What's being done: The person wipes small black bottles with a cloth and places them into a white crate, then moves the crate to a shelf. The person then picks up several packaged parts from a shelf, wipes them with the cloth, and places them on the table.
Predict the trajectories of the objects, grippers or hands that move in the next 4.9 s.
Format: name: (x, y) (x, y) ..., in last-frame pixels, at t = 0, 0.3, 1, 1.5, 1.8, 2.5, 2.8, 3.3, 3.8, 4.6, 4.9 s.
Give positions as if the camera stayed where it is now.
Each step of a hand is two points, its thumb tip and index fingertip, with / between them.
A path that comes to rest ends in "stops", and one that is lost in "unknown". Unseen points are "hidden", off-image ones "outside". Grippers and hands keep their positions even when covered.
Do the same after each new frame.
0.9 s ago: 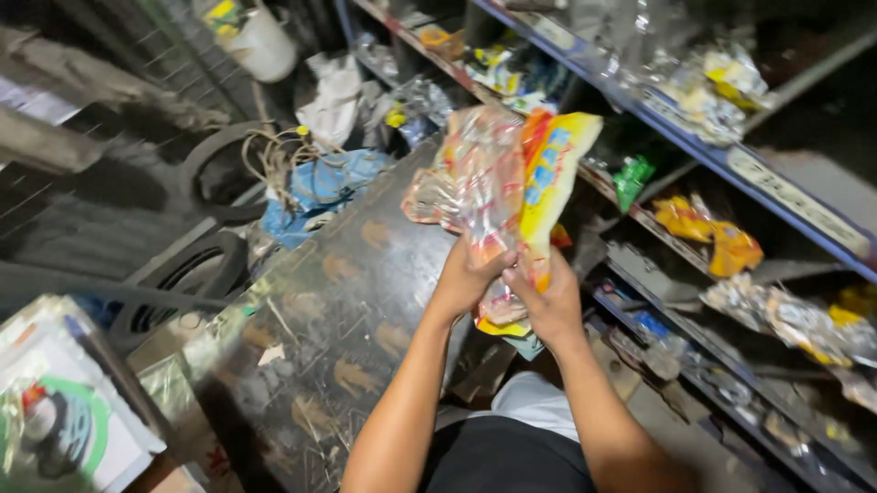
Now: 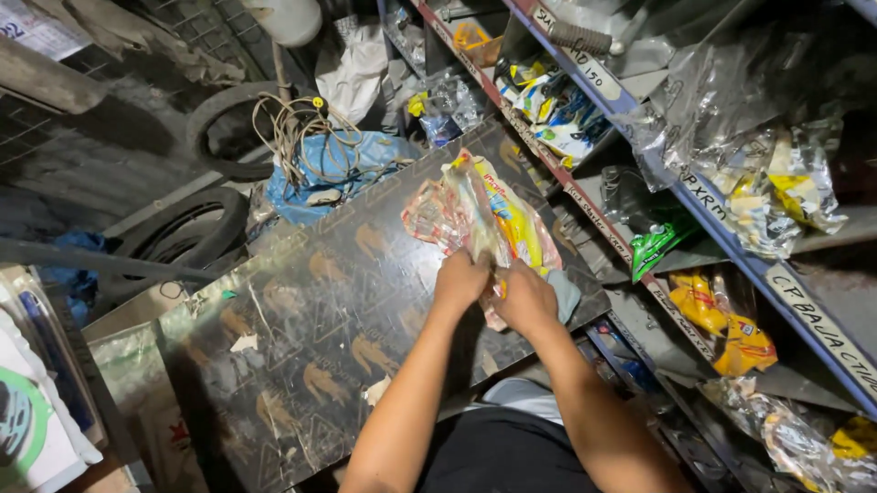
bunch of colorful packaged parts: (500, 230) (497, 228) (483, 239) stops
pale pink and cream packaged part: (473, 216) (464, 229) (458, 239) (417, 281) stops
long blue, red and clear packaged part: hidden hidden hidden hidden hidden hidden hidden outside outside (815, 319) (645, 313)
left hand: (490, 255)/(475, 264) (473, 267)/(444, 252) (488, 297)/(461, 278) (588, 339)/(595, 334) (695, 339)/(692, 327) (803, 291)/(754, 278) (783, 297)/(751, 280) (831, 315)/(805, 306) outside (716, 338)/(676, 370) (561, 316)/(535, 320)
right hand: (494, 297)/(497, 279) (475, 309)/(496, 276) (504, 307)/(500, 293) (607, 308)/(600, 298) (704, 329)/(704, 316) (795, 302)/(788, 281) (809, 311)/(801, 290) (850, 334)/(837, 328) (867, 359)/outside (714, 354)/(793, 338) (550, 374)/(636, 349)

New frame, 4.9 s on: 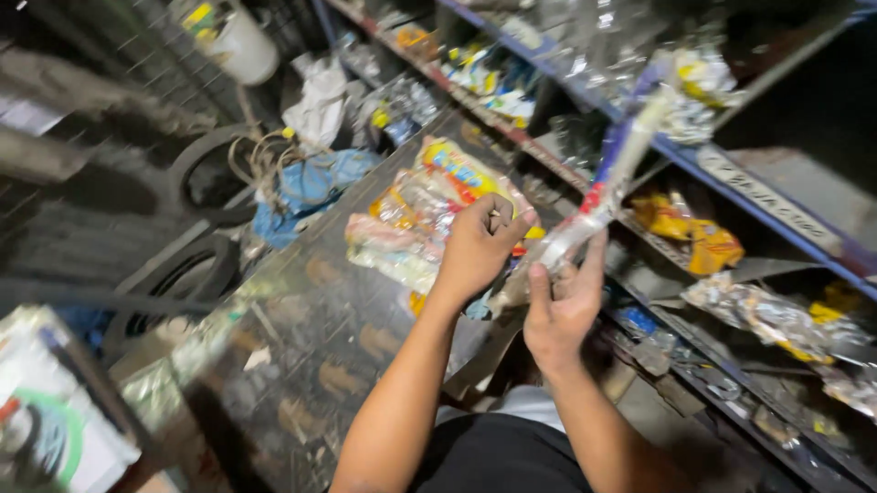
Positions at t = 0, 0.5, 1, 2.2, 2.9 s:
pale pink and cream packaged part: (392, 252) (392, 252) (392, 252) (394, 255) (409, 273)
long blue, red and clear packaged part: (598, 196) (382, 187) (423, 220) (417, 212) (417, 212)
light blue cloth: (480, 307) hidden hidden (423, 266) (438, 233)
left hand: (528, 216)/(507, 225) (399, 221)/(400, 215) (451, 236)/(447, 235) (422, 288)/(408, 286) (398, 276)/(399, 265)
right hand: (528, 269)/(598, 232) (412, 275)/(412, 210) (458, 260)/(451, 239) (425, 278)/(426, 249) (431, 246)/(449, 217)

